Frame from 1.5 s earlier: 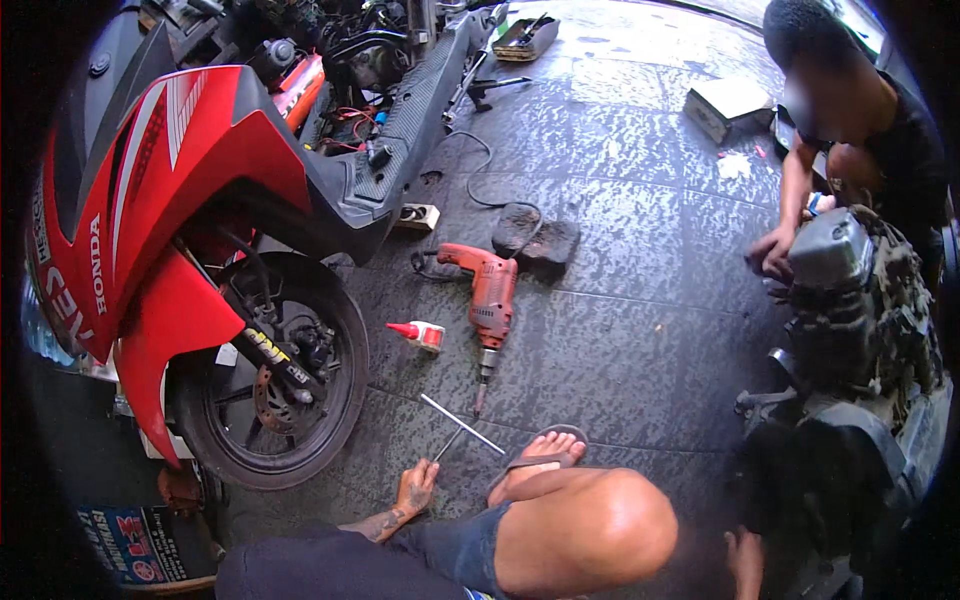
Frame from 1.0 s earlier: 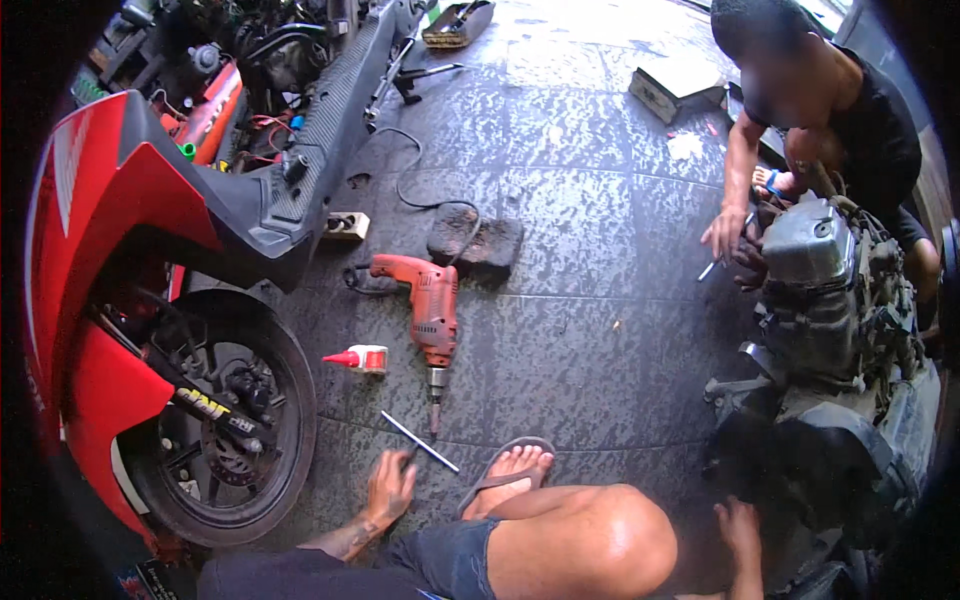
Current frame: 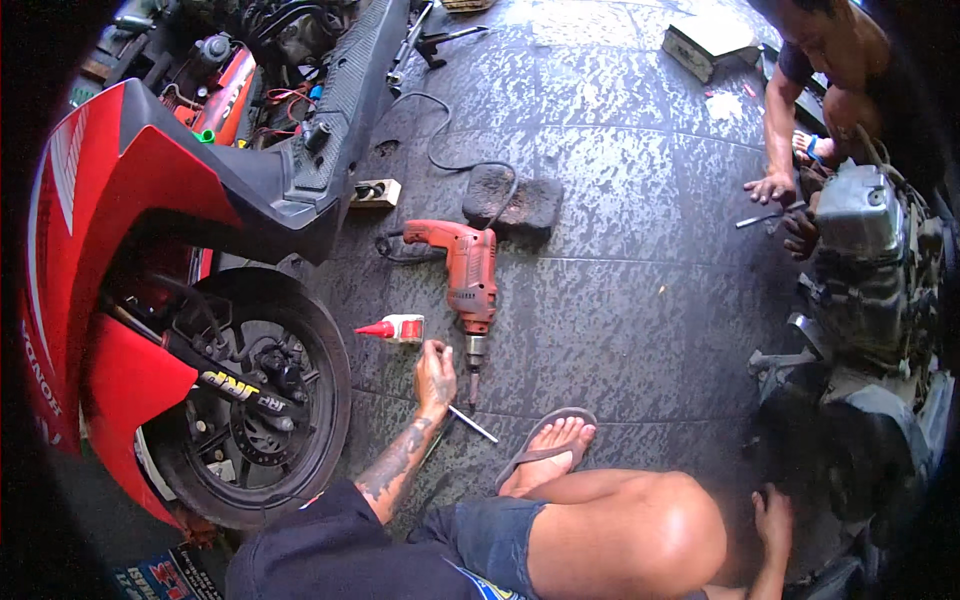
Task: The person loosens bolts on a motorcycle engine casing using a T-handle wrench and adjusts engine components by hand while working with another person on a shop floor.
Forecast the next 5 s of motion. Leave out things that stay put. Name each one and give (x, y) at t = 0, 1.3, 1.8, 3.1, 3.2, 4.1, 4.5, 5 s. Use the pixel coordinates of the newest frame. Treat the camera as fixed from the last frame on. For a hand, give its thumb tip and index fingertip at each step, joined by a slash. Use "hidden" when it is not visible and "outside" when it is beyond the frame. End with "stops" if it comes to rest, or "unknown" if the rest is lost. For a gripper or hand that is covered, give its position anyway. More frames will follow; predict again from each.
left hand: (448, 349)/(441, 348) (640, 455)/(635, 460) (641, 451)/(636, 453) (623, 414)/(618, 414) (625, 376)/(616, 376) (609, 328)/(605, 326) stops
right hand: (754, 498)/(763, 489) (896, 459)/(925, 418) (903, 460)/(927, 420) (878, 429)/(912, 399) (877, 430)/(912, 399) unknown

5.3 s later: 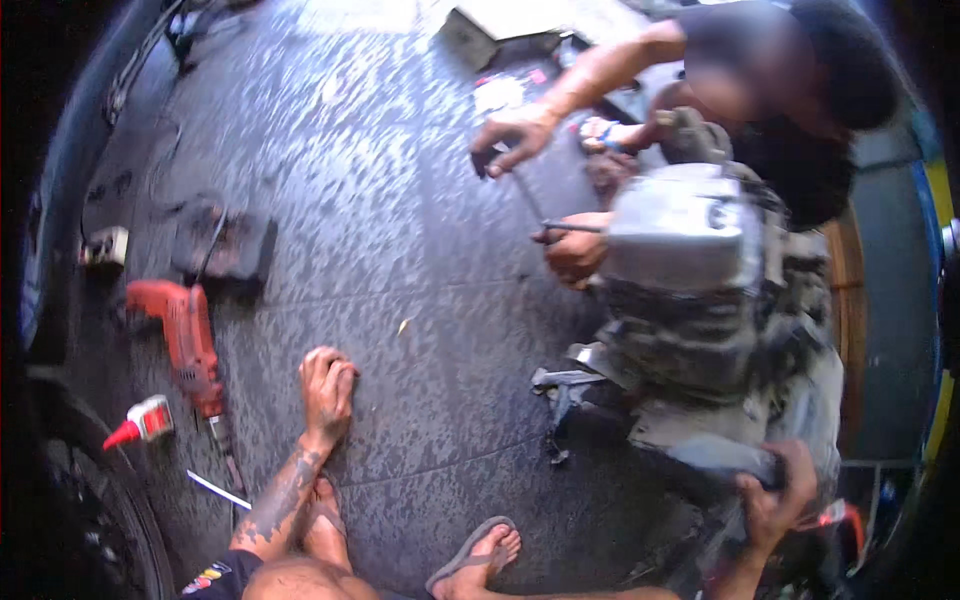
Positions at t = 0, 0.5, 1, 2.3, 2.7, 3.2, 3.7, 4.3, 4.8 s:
small white bottle with red nozzle: (142, 421) (142, 421) (142, 421) (142, 421) (142, 421) (142, 421) (142, 421) (133, 441) hidden
thin pale wooden stick: hidden hidden hidden (393, 418) (405, 518) (369, 511) (347, 481) (422, 560) hidden
left hand: (351, 372)/(350, 372) (345, 369)/(344, 369) (345, 370)/(345, 370) (366, 462)/(361, 457) (366, 527)/(360, 517) (316, 511)/(317, 511) (131, 456)/(128, 458) (126, 452)/(128, 440) unknown
right hand: (732, 476)/(771, 456) (723, 470)/(767, 449) (727, 474)/(765, 450) (669, 557)/(675, 533) (421, 528)/(430, 517) (405, 516)/(419, 504) (420, 518)/(434, 514) outside/(498, 592) unknown

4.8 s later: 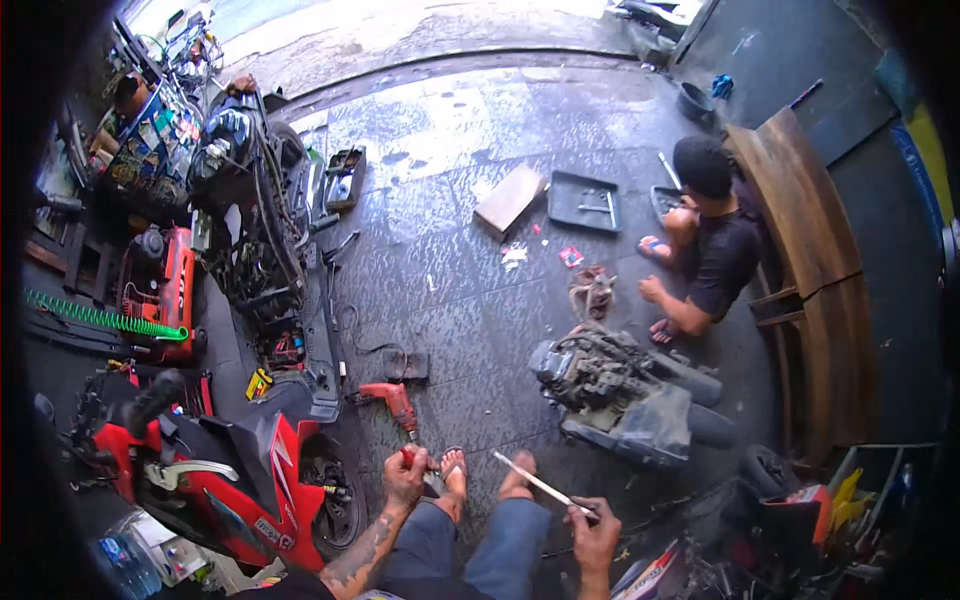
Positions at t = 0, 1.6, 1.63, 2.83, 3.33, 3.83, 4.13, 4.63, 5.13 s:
small white bottle with red nozzle: (414, 457) (276, 62) (274, 68) (256, 130) (292, 82) (282, 29) (243, 40) (189, 72) (195, 70)
thin pale wooden stick: (545, 486) (300, 25) (292, 31) hidden (268, 62) (267, 19) (242, 29) hidden hidden
left hand: (420, 451)/(422, 460) (275, 46)/(282, 53) (272, 50)/(280, 57) (239, 113)/(254, 120) (273, 73)/(282, 77) (268, 25)/(280, 25) (236, 33)/(244, 34) (183, 65)/(183, 72) (182, 76)/(182, 83)
right hand: (576, 505)/(574, 504) (460, 7)/(462, 17) (457, 6)/(460, 15) (203, 49)/(213, 54) outside/(318, 6) outside/(297, 1) (250, 27)/(245, 30) (147, 93)/(146, 98) (128, 137)/(132, 141)

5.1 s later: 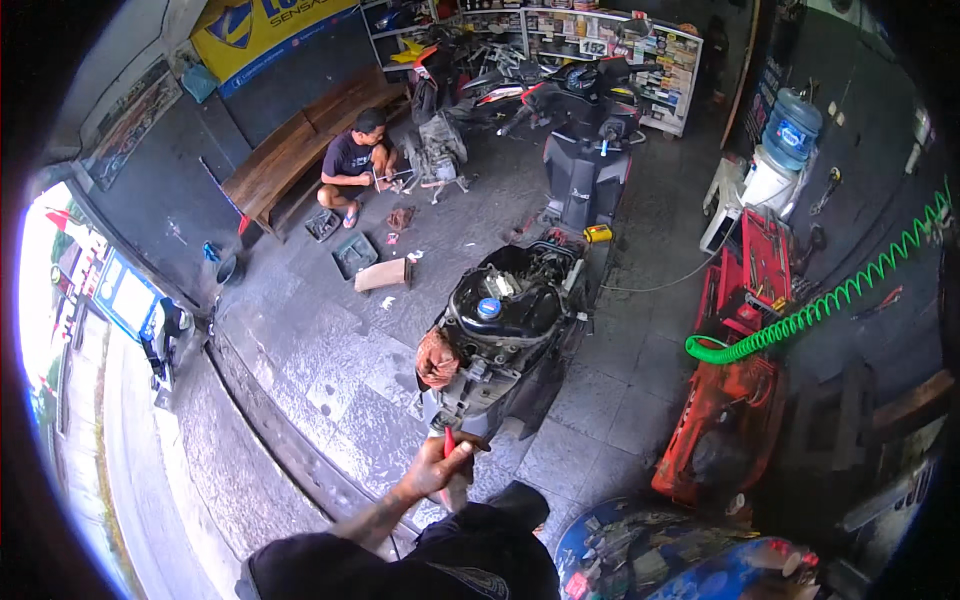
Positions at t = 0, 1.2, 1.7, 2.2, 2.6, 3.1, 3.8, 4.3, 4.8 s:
small white bottle with red nozzle: (449, 451) hidden (729, 113) (778, 89) (800, 95) (799, 93) (706, 81) hidden hidden
black power plug with cord: hidden hidden (805, 85) (805, 85) (809, 99) (805, 104) (780, 172) hidden hidden
left hand: (472, 444)/(485, 449) (662, 187)/(662, 196) (738, 115)/(738, 118) (785, 90)/(786, 87) (807, 99)/(811, 93) (806, 97)/(810, 93) (715, 86)/(717, 88) (737, 95)/(736, 99) (756, 120)/(759, 128)
right hand: (698, 573)/(690, 568) (734, 218)/(733, 228) (764, 131)/(758, 132) (781, 82)/(782, 88) (809, 101)/(813, 108) (802, 108)/(806, 115) (773, 177)/(773, 179) (746, 144)/(749, 148) (686, 210)/(676, 211)

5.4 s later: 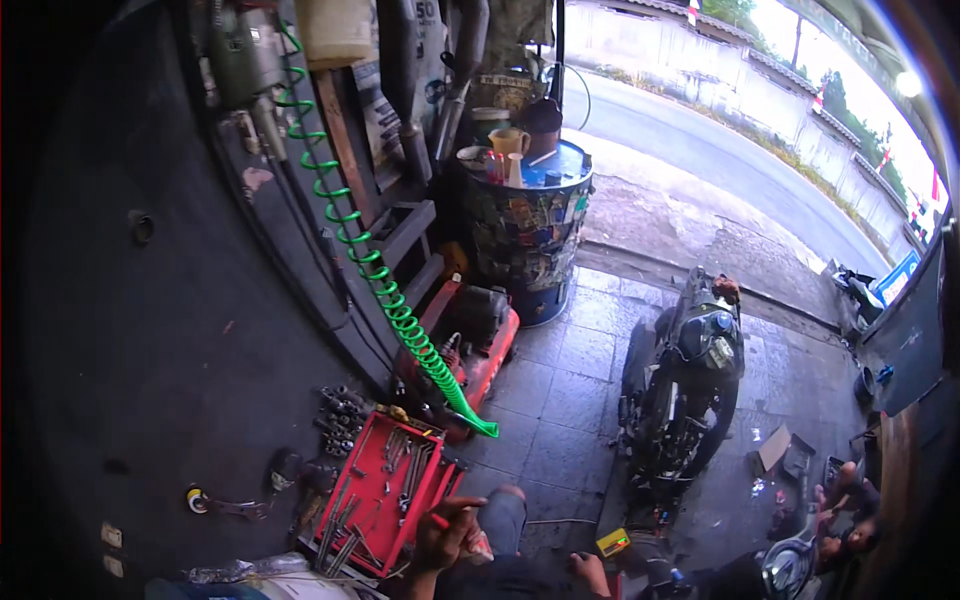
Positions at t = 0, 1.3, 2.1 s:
small white bottle with red nozzle: (458, 532) (581, 161) (567, 168)
left hand: (464, 514)/(477, 505) (499, 165)/(496, 165) (462, 158)/(461, 155)
right hand: (570, 554)/(576, 554) (578, 168)/(581, 156) (565, 176)/(568, 162)

